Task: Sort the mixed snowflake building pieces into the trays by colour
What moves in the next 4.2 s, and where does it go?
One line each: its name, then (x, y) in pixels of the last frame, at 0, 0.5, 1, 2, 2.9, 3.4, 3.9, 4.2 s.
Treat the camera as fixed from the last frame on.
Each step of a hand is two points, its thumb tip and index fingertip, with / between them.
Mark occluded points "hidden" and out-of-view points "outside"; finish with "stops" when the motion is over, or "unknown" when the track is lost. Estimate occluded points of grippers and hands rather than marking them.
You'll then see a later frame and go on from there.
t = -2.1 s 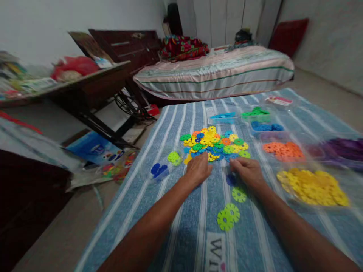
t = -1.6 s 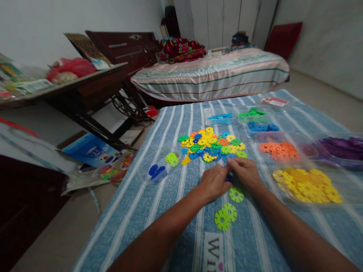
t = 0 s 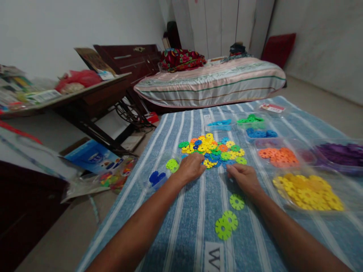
yellow snowflake disc: (209, 163) hidden hidden hidden (212, 151) (217, 141) hidden hidden
left hand: (204, 167)/(203, 166) (213, 168)/(213, 163) (214, 163)/(213, 164) (213, 163)/(212, 159) (210, 154)/(211, 154) (214, 146)/(219, 145) (244, 154)/(246, 157) (203, 159)/(203, 161)

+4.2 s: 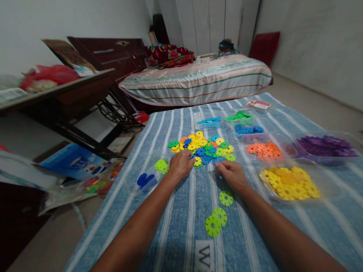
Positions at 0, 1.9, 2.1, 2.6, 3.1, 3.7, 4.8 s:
lime green snowflake disc: (226, 198) (226, 198) (226, 198) (229, 198) (182, 169) hidden hidden
lime green snowflake disc: (213, 225) (213, 225) (213, 225) (213, 225) (213, 225) (213, 225) (194, 204)
left hand: (193, 159)/(192, 160) (245, 161)/(248, 163) (221, 168)/(224, 170) (232, 202)/(227, 193) (178, 168)/(180, 171) (152, 159)/(154, 159) (191, 202)/(189, 207)
right hand: (216, 163)/(219, 176) (220, 163)/(217, 164) (218, 166)/(218, 173) (216, 164)/(219, 174) stops

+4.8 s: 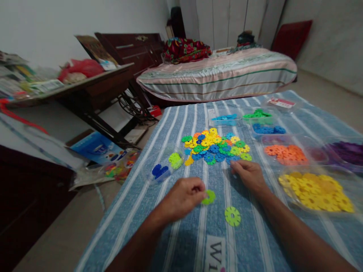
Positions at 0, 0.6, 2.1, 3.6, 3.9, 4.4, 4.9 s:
lime green snowflake disc: (233, 216) (233, 216) (224, 224) hidden hidden hidden hidden
left hand: (204, 195)/(202, 200) (170, 158)/(171, 160) (224, 221)/(225, 221) (219, 149)/(220, 149) (203, 138)/(197, 133) (205, 139)/(200, 136) (202, 157)/(195, 150)

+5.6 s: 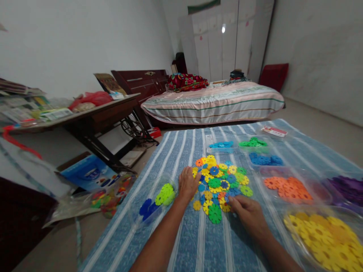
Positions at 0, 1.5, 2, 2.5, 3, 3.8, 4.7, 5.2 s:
clear tray of dark blue and lime pieces: (156, 203) (156, 203) (156, 203) (156, 203) (157, 197) (192, 163) stops
pile of mixed snowflake pieces: (218, 186) (224, 187) (223, 191) (222, 192) (222, 192) (222, 192) (225, 189) (225, 194)
left hand: (199, 173)/(194, 168) (220, 202)/(217, 187) (212, 179)/(210, 175) (198, 197)/(198, 186) (169, 197)/(172, 199) (202, 165)/(204, 164) (217, 193)/(215, 184) (211, 183)/(213, 182)

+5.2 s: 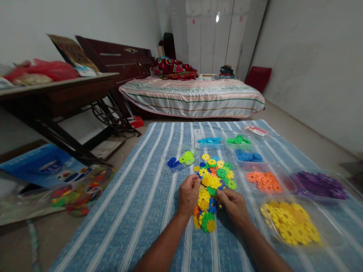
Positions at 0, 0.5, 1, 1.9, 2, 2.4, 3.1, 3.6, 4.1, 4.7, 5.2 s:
yellow snowflake disc: hidden hidden hidden (231, 209) (262, 214) hidden hidden hidden hidden hidden hidden
yellow snowflake disc: hidden hidden hidden hidden hidden hidden (206, 208) (255, 211) hidden hidden hidden
yellow snowflake disc: hidden hidden hidden hidden hidden hidden hidden (207, 216) (207, 216) (208, 215) (298, 228)
right hand: (218, 191)/(220, 205) (218, 191)/(220, 206) (214, 187)/(214, 190) (225, 197)/(220, 198) (252, 201)/(245, 200) (237, 221)/(235, 215) (208, 213)/(203, 209) (251, 210)/(246, 202) (224, 222)/(224, 211) (212, 215)/(208, 212) (286, 210)/(284, 208)

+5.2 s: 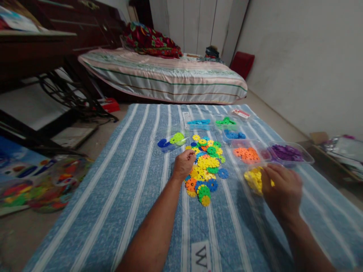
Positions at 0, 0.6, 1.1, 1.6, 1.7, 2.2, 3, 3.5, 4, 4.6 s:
small yellow snowflake disc: (206, 201) (212, 201) (216, 201) hidden hidden hidden hidden hidden hidden hidden
right hand: (263, 171)/(261, 171) (204, 206)/(203, 199) (219, 200)/(216, 201) (220, 193)/(219, 183) (204, 200)/(205, 187) (200, 209)/(203, 194) (203, 192)/(207, 187) (206, 190)/(209, 187) (206, 190)/(209, 188) (208, 192)/(209, 192)

